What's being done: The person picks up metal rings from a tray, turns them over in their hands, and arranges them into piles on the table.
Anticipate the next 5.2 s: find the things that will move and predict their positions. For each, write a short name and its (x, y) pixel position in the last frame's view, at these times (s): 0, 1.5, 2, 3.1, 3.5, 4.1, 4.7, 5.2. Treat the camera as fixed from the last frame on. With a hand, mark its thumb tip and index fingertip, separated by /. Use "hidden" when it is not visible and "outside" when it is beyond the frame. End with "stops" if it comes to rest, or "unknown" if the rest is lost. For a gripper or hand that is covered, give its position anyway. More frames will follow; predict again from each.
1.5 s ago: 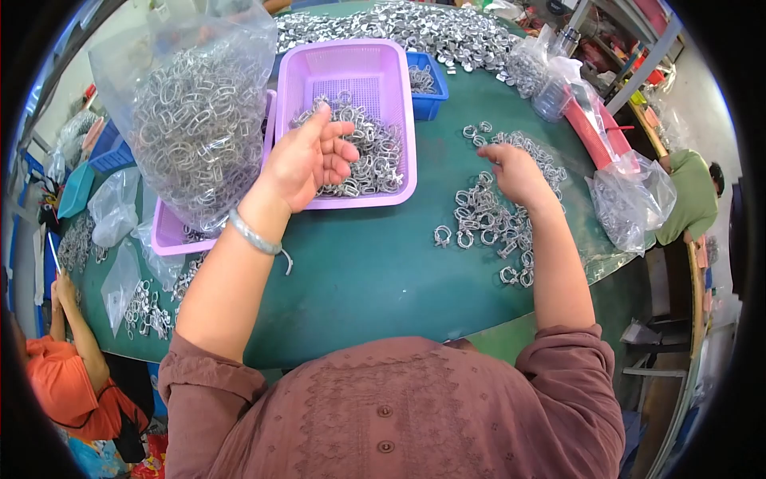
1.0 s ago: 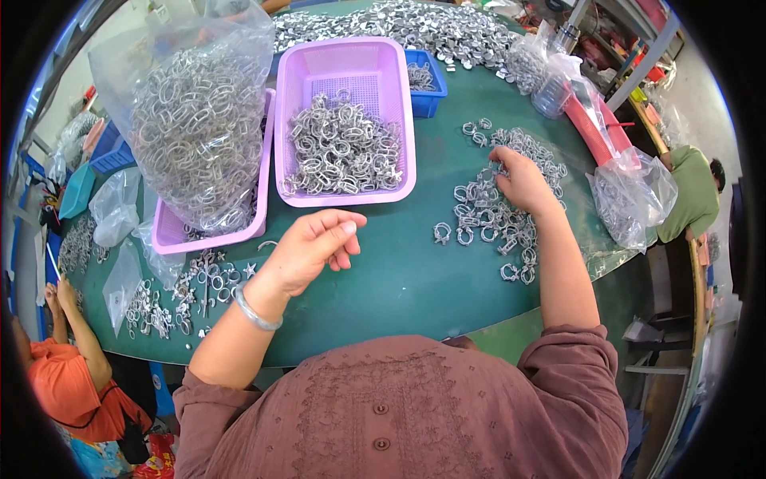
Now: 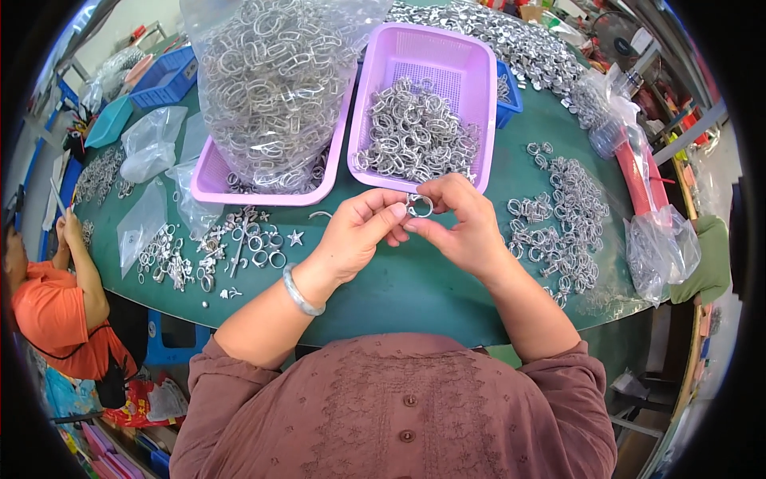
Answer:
right hand: (414, 222)/(423, 194) (420, 229)/(424, 207) (419, 230)/(422, 207) (419, 232)/(418, 205) (423, 222)/(418, 206) (421, 222)/(416, 210) (423, 222)/(420, 209) (421, 229)/(420, 215)

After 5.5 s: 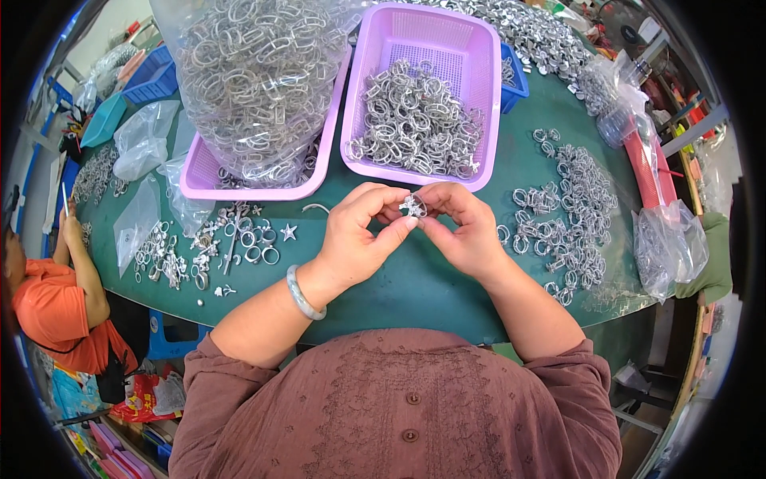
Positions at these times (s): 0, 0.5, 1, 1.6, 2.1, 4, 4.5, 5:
left hand: (409, 222)/(408, 193) (405, 220)/(411, 190) (399, 217)/(404, 186) (397, 211)/(404, 187) (398, 211)/(405, 187) (404, 220)/(416, 210) stops
right hand: (421, 219)/(424, 201) (421, 219)/(425, 195) (424, 215)/(435, 180) (427, 213)/(436, 174) (432, 209)/(440, 174) (436, 205)/(430, 193) (436, 209)/(430, 198) (435, 211)/(429, 196)

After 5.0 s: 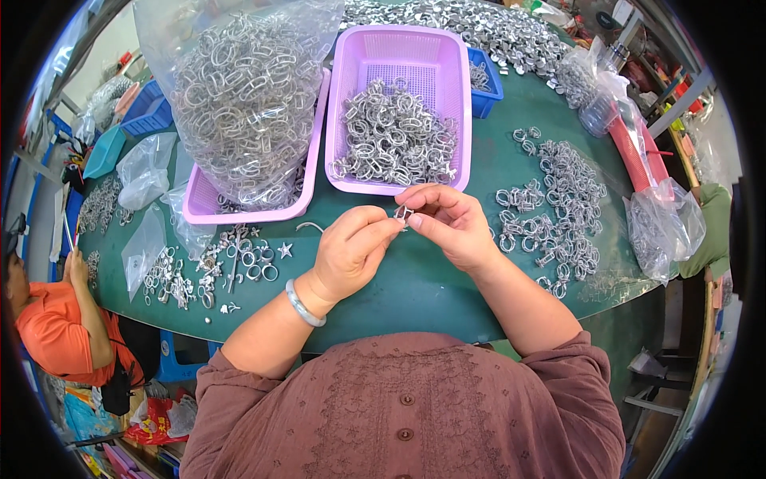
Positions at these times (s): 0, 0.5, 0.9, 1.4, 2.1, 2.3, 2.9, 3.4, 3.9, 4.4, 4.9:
silver ring with star ornament: (403, 217) (400, 221) (400, 218) (398, 216) (402, 221) (401, 221) (371, 170) hidden hidden hidden hidden
silver ring with star ornament: (529, 147) (529, 147) (529, 147) (529, 147) (529, 147) (529, 147) (529, 147) (529, 147) (491, 170) (396, 205) (399, 210)
left hand: (385, 230)/(396, 220) (395, 236)/(393, 211) (391, 234)/(392, 210) (387, 231)/(389, 214) (386, 230)/(392, 222) (386, 229)/(392, 222) (373, 179)/(368, 165) (380, 123)/(370, 98) (416, 232)/(420, 195) (392, 215)/(392, 195) (392, 216)/(397, 199)
right hand: (415, 220)/(408, 206) (412, 223)/(408, 202) (411, 225)/(409, 201) (414, 225)/(407, 200) (416, 220)/(413, 200) (416, 218)/(413, 201) (475, 176)/(473, 162) (539, 154)/(531, 147) (498, 178)/(489, 156) (412, 210)/(403, 190) (414, 213)/(411, 202)

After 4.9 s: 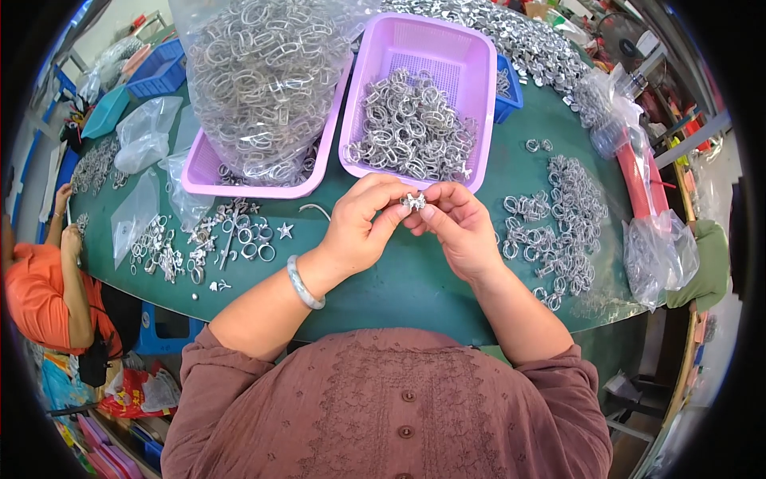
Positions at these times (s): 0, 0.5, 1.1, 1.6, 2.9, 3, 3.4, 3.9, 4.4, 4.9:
right hand: (427, 208)/(424, 196) (427, 208)/(424, 196) (428, 210)/(425, 195) (427, 210)/(424, 195) (428, 209)/(424, 195) (428, 209)/(425, 195) (429, 210)/(427, 194) (430, 210)/(427, 192) (428, 210)/(423, 195) (481, 180)/(479, 163)

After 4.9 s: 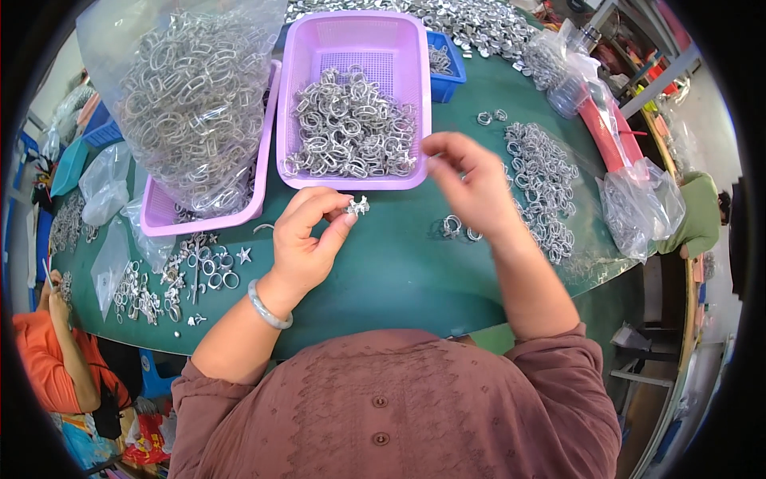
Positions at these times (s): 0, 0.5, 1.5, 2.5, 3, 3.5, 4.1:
silver ring with openwork band: (474, 182) (483, 179) (387, 185) (386, 204) stops
left hand: (347, 219)/(348, 201) (359, 224)/(362, 207) (350, 216)/(349, 199) (355, 220)/(356, 206) (358, 220)/(358, 206) (353, 219)/(354, 193) (349, 208)/(351, 186)
right hand: (429, 166)/(424, 149) (487, 184)/(483, 169) (403, 191)/(392, 165) (405, 199)/(383, 186) stops

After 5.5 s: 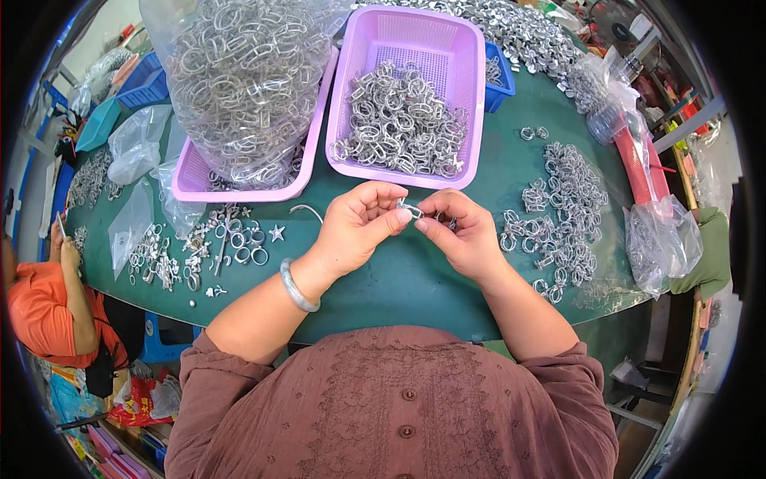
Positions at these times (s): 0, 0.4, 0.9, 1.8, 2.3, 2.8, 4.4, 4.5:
silver ring with openwork band: (445, 219) (447, 217) (447, 217) (477, 196) (496, 183) (416, 202) stops
left hand: (402, 214)/(406, 193) (404, 219)/(408, 189) (404, 221)/(405, 180) (400, 231)/(407, 197) (407, 226)/(417, 206) (395, 199)/(413, 202) (405, 218)/(416, 199) (406, 218)/(415, 198)
right hand: (422, 223)/(422, 208) (421, 223)/(425, 196) (422, 224)/(424, 196) (687, 214)/(694, 206) (493, 199)/(493, 148) (411, 223)/(416, 176) (415, 221)/(422, 179) (416, 222)/(422, 179)

